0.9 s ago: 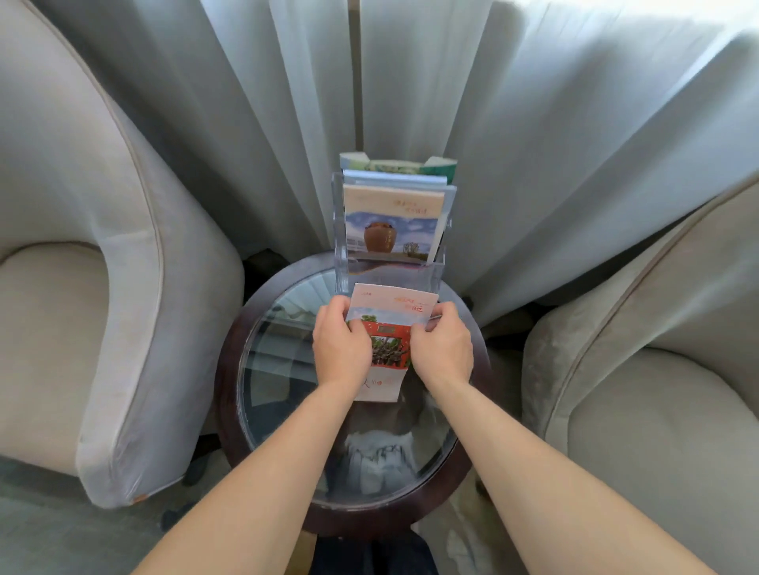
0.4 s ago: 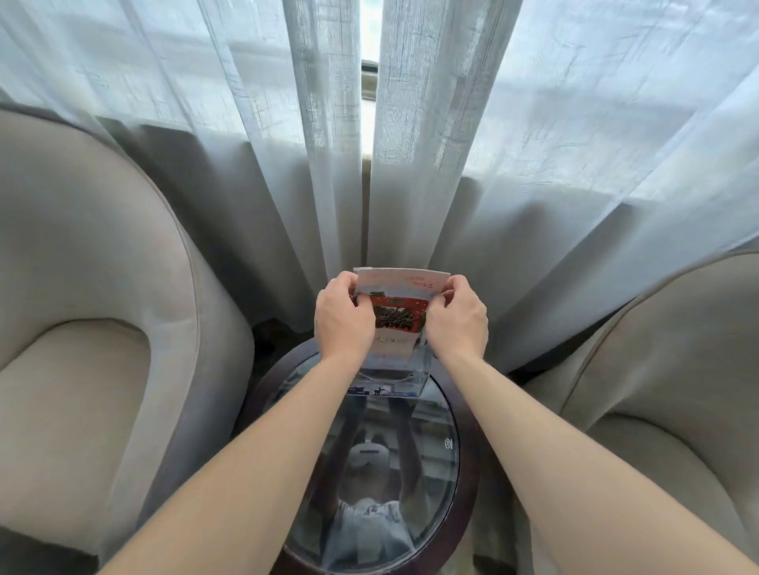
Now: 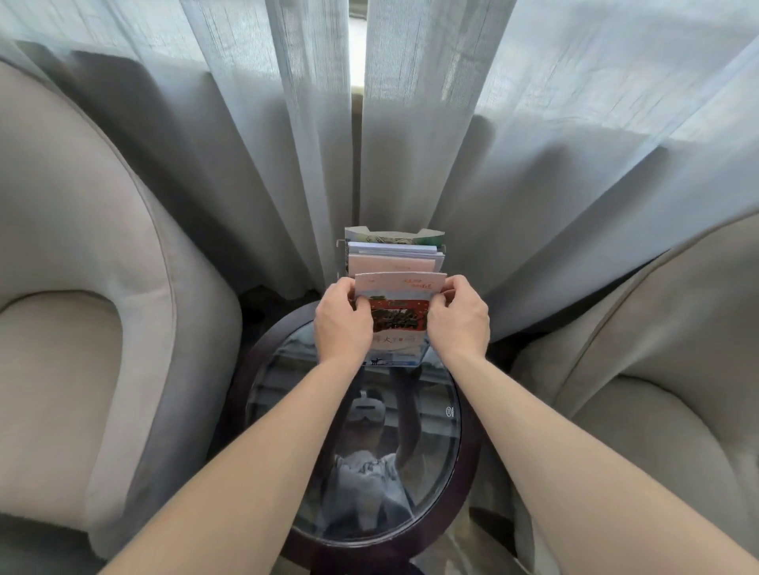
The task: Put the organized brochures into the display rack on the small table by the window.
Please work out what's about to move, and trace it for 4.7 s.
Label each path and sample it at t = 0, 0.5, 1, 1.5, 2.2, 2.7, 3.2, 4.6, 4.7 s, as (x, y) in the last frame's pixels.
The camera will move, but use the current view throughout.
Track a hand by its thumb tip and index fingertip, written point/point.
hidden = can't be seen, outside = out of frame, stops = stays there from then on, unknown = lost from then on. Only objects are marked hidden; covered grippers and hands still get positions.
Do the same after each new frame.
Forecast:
left hand: (359, 293)/(366, 293) (357, 307)/(357, 294) (366, 316)/(365, 300) (362, 293)/(351, 268) (378, 292)/(360, 262) (386, 298)/(358, 264) (386, 300)/(358, 263) (380, 296)/(350, 262) (373, 292)/(341, 258)
right hand: (442, 292)/(438, 293) (431, 305)/(434, 299) (432, 312)/(440, 289) (431, 295)/(444, 272) (425, 287)/(439, 259) (424, 293)/(441, 265) (424, 293)/(439, 266) (441, 276)/(438, 268) (438, 277)/(437, 265)

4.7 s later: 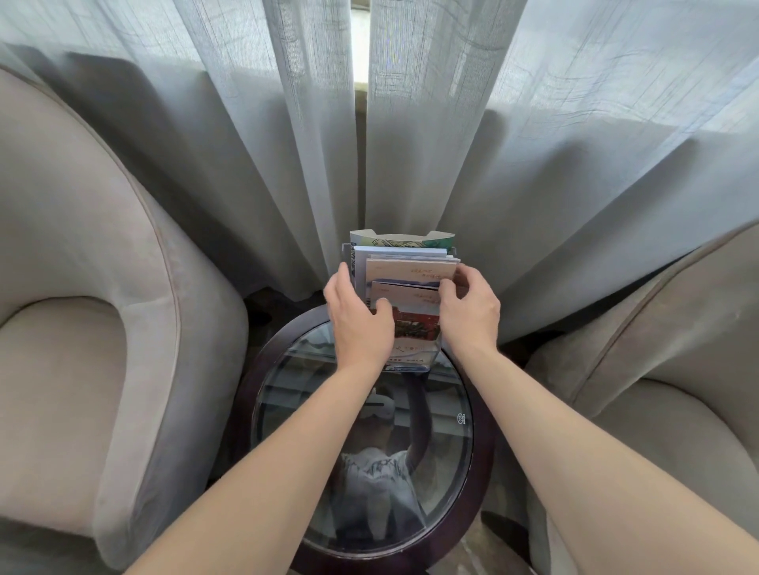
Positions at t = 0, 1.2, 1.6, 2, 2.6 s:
stack of pink brochures with red picture: (412, 324) (401, 330) (394, 329) (390, 330) (396, 352)
left hand: (380, 297)/(346, 263) (364, 311)/(353, 269) (357, 308)/(329, 269) (355, 312)/(330, 269) (367, 308)/(332, 261)
right hand: (448, 281)/(447, 268) (423, 308)/(440, 277) (413, 318)/(433, 281) (412, 324)/(435, 283) (427, 312)/(446, 260)

